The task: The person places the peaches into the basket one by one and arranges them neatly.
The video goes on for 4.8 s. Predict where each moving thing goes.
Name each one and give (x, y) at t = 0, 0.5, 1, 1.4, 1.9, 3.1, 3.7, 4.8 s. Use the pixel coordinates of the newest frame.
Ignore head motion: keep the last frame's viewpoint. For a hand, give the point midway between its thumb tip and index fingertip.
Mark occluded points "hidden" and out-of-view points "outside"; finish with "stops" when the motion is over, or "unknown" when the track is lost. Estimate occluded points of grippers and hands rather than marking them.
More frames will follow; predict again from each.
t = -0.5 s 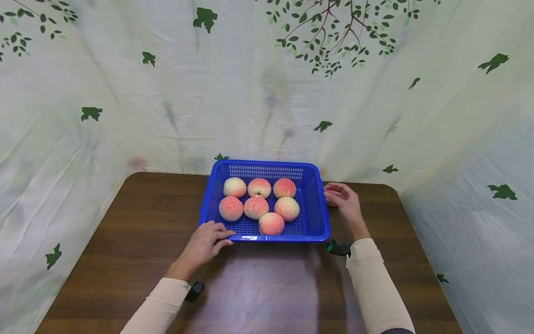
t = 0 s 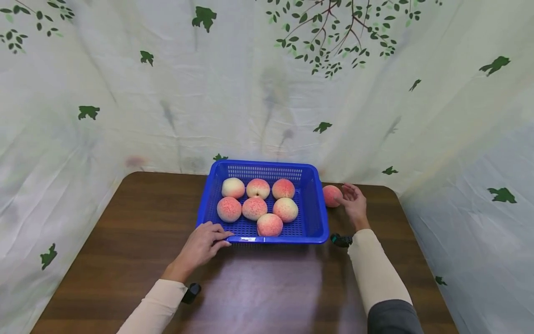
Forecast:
pink peach: (331, 196) (332, 196) (333, 196) (340, 195) (342, 195) (308, 216) (297, 221) (297, 225)
right hand: (332, 189) (325, 196) (326, 195) (334, 194) (337, 192) (299, 215) (290, 220) (288, 222)

